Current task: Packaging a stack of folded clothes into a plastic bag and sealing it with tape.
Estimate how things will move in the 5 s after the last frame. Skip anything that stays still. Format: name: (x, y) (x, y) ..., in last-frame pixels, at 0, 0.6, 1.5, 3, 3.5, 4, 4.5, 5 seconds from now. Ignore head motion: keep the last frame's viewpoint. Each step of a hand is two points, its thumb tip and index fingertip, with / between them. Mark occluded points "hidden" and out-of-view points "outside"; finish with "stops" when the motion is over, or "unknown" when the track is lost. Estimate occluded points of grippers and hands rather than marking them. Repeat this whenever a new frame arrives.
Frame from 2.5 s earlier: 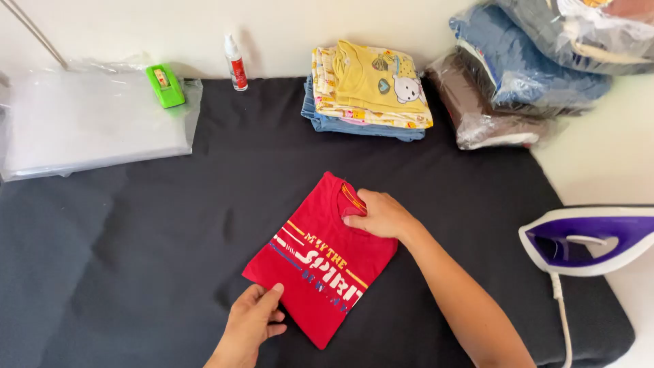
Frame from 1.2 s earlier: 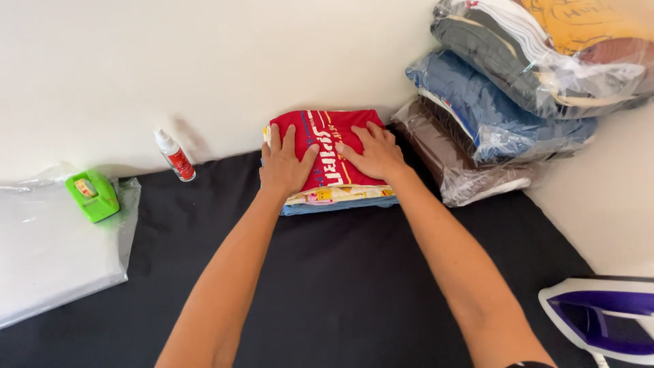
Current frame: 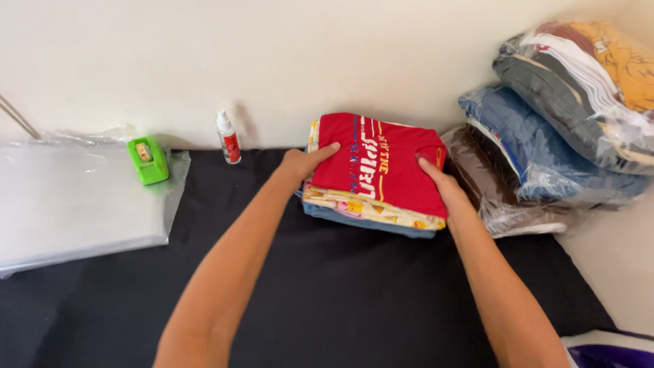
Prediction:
red printed T-shirt: (376, 164) outside outside outside stops
stack of folded clothes: (374, 179) outside outside outside outside stops
small spray bottle: (229, 139) (229, 139) (229, 139) (229, 139) (229, 139) (254, 143) (426, 343) outside
left hand: (333, 145)/(319, 160) (253, 318)/(261, 290) outside outside/(187, 362) (158, 311)/(131, 268) (149, 299)/(121, 259) outside/(181, 360) outside
right hand: (421, 163)/(411, 168) outside outside outside/(332, 334) (287, 236)/(306, 195) (246, 137)/(265, 128) (430, 272)/(412, 314) outside

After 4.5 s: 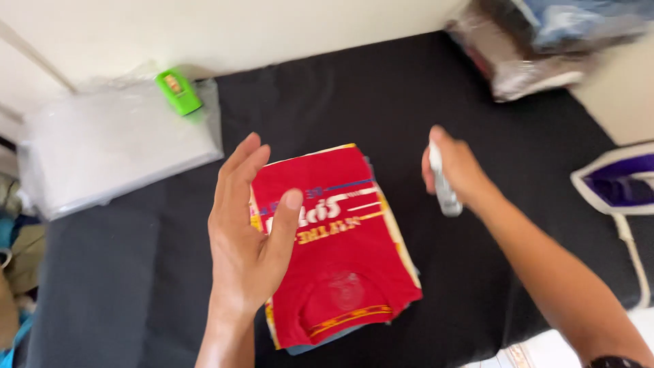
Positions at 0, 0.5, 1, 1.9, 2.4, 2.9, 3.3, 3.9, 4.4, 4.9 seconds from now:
stack of folded clothes: (331, 245) (331, 245) (331, 245) (331, 245) (329, 260) (326, 252) (340, 244) stops
small spray bottle: (442, 182) (511, 282) (537, 311) (532, 318) (491, 338) outside (492, 284) (380, 137) (295, 123) (251, 251)
left hand: (293, 194)/(266, 156) (410, 350)/(395, 297) (400, 338)/(395, 289) (383, 330)/(389, 280) (376, 313)/(376, 273) (381, 316)/(378, 272) (358, 233)/(331, 189) (254, 219)/(216, 187) (311, 347)/(276, 315) outside/(296, 354)
right hand: (439, 129)/(428, 170) (493, 222)/(480, 249) (519, 247)/(506, 273) (518, 253)/(505, 282) (477, 319)/(474, 330) (438, 361)/(443, 358) (466, 225)/(465, 260) (341, 113)/(364, 136) (239, 169)/(279, 163) (227, 330)/(255, 297)

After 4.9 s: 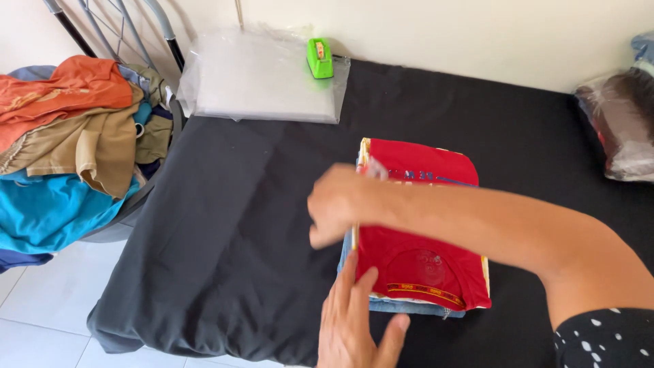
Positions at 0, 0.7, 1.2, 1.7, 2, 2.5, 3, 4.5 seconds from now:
small spray bottle: (374, 170) (391, 48) (399, 46) (396, 34) stops
green tape dispenser: (320, 58) (320, 58) (320, 58) (320, 58) (315, 46) (384, 61) (566, 168) (558, 152)
left hand: (402, 317)/(368, 271) (294, 250)/(281, 237) (317, 164)/(308, 143) (264, 16)/(252, 3) (259, 19)/(244, 2) (257, 63)/(236, 54) (260, 103)/(227, 89) (224, 89)/(220, 85)
right hand: (315, 234)/(339, 222) (381, 44)/(386, 34) (393, 34)/(413, 32) (365, 42)/(378, 40) (314, 62)/(336, 48) (395, 76)/(409, 67) (546, 173)/(557, 177) (335, 62)/(339, 64)

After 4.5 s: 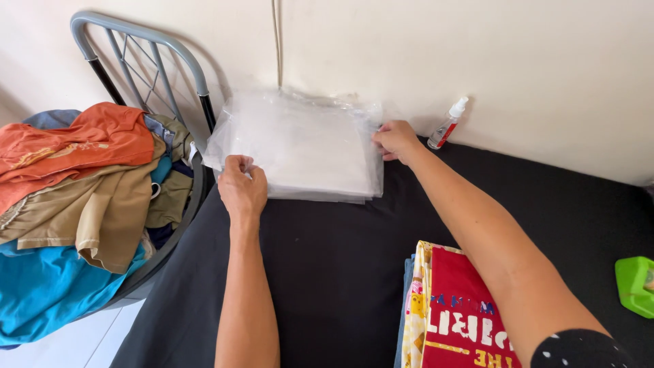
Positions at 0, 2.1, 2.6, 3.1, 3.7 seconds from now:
clear plastic bag: (305, 145) hidden hidden outside (602, 340)
clear plastic bag: hidden (503, 202) (457, 212) (540, 259) (539, 273)
left hand: (253, 167)/(248, 163) (458, 212)/(447, 170) (564, 234)/(553, 228) (610, 223)/(611, 221) (591, 222)/(601, 220)

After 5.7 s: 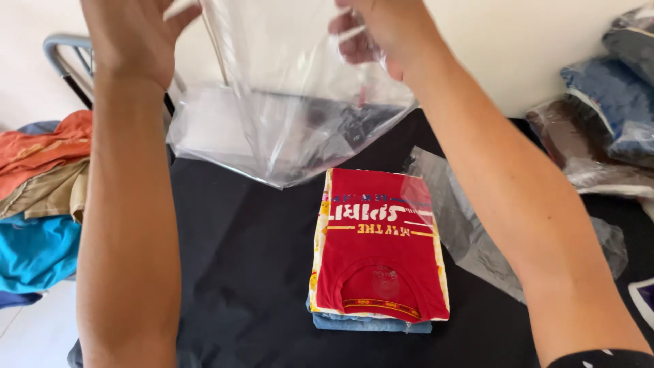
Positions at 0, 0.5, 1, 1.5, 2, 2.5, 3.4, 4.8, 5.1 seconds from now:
clear plastic bag: (485, 230) (485, 230) (485, 230) (485, 230) (485, 230) (485, 230) (485, 230) (528, 234) (522, 234)
clear plastic bag: (296, 92) (271, 126) (231, 130) (215, 71) (245, 129) (238, 137) (243, 124) hidden hidden
right hand: outside/(341, 15) (340, 46)/(366, 45) (305, 94)/(302, 98) (298, 42)/(280, 11) (257, 170)/(258, 158) (266, 152)/(272, 119) (293, 112)/(310, 91) outside (643, 343)/outside

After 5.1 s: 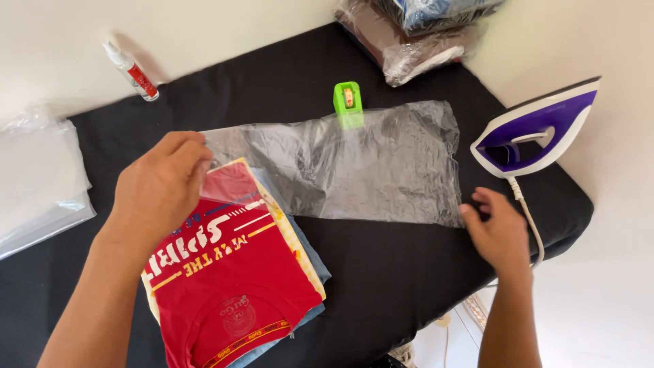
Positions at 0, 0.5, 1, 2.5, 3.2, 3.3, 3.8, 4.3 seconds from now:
red printed T-shirt: (230, 264) (230, 264) (230, 264) (230, 264) (230, 264) (230, 264) (228, 247) (235, 252)
stack of folded clothes: (235, 268) (235, 268) (235, 268) (235, 268) (235, 268) (235, 268) (235, 250) (242, 253)
clear plastic bag: (342, 166) (312, 168) (321, 177) (42, 67) (155, 132) (159, 128) (161, 118) (171, 123)
left hand: (204, 164)/(204, 157) (110, 132)/(80, 115) (293, 227)/(285, 225) (35, 64)/(37, 75) (141, 184)/(121, 186) (148, 191)/(130, 193) (160, 206)/(150, 201) (164, 208)/(162, 208)
right hand: (467, 205)/(481, 189) (384, 233)/(391, 203) (357, 234)/(356, 209) (154, 17)/(160, 8) (241, 141)/(254, 134) (245, 148)/(255, 140) (256, 156)/(252, 162) (267, 160)/(258, 159)

